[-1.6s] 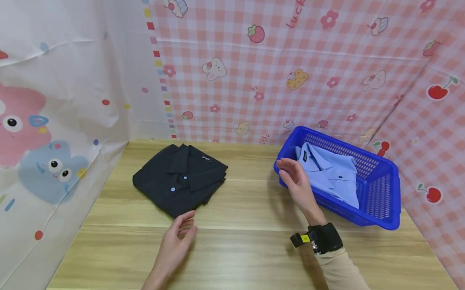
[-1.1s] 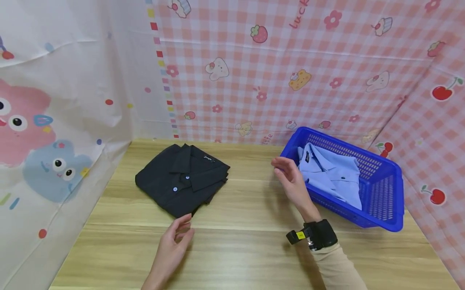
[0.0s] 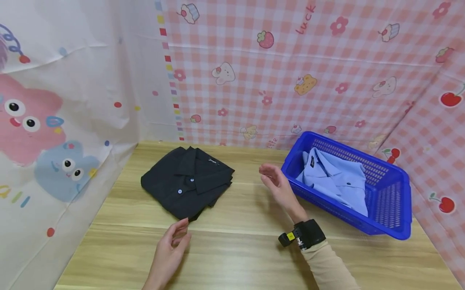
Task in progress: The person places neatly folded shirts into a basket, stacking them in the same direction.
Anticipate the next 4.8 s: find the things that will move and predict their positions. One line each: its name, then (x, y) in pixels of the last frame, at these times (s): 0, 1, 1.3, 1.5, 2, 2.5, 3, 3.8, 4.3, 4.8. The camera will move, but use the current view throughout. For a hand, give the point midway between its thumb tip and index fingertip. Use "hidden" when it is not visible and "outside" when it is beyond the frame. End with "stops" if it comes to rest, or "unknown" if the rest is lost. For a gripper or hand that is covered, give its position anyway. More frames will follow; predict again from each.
left hand: (191, 222) (183, 223) (181, 223) (178, 223) (175, 222) (173, 221) (173, 218) (171, 212) (171, 206) (168, 205)
right hand: (259, 170) (250, 171) (246, 173) (244, 174) (238, 174) (233, 172) (229, 171) (225, 170) stops

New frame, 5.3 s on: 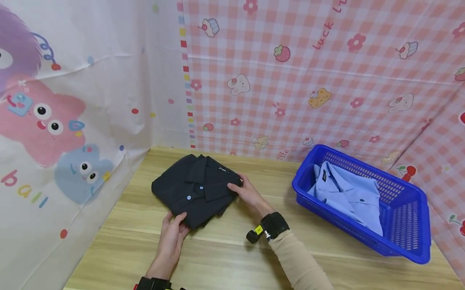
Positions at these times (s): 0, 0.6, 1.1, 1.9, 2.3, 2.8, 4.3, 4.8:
folded black shirt: (197, 189) (196, 190) (196, 193) (196, 194) (198, 196) (203, 195) (222, 192) (227, 191)
left hand: (179, 208) (180, 205) (183, 203) (180, 204) (183, 205) (186, 204) (202, 198) (206, 196)
right hand: (231, 177) (229, 181) (230, 183) (231, 183) (234, 181) (239, 181) (260, 183) (265, 184)

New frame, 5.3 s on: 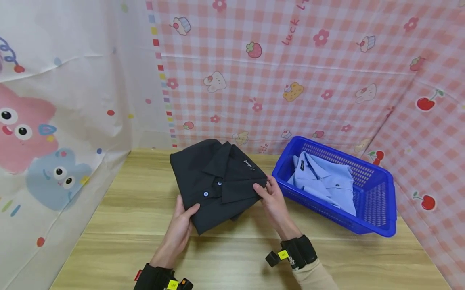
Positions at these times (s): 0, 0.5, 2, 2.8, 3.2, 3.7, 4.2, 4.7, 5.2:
folded black shirt: (217, 184) (224, 182) (249, 177) (262, 177) (268, 178) (274, 178) (281, 178) (286, 179) (291, 179)
left hand: (195, 191) (202, 189) (223, 180) (235, 179) (240, 178) (245, 178) (251, 177) (255, 177) (260, 177)
right hand: (255, 177) (263, 179) (286, 181) (297, 182) (304, 185) (309, 187) (315, 189) (319, 192) (324, 193)

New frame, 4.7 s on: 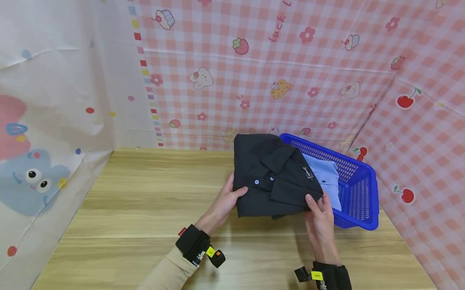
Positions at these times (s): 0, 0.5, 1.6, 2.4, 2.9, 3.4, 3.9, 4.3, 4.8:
folded black shirt: (274, 177) (279, 177) (287, 177) (296, 176) (301, 173) (308, 172) (312, 171) (314, 172) (319, 172)
left hand: (244, 175) (248, 175) (256, 173) (263, 170) (268, 168) (272, 166) (277, 164) (279, 164) (282, 164)
right hand: (306, 188) (311, 190) (319, 193) (327, 193) (331, 191) (338, 191) (342, 190) (344, 190) (348, 191)

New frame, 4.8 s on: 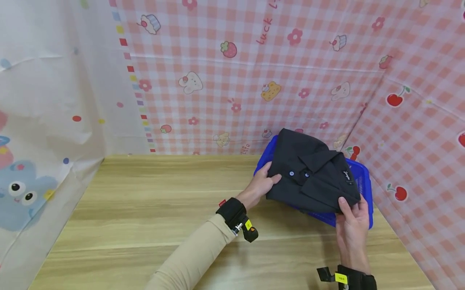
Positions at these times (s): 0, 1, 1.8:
left hand: (275, 166) (282, 162) (282, 159)

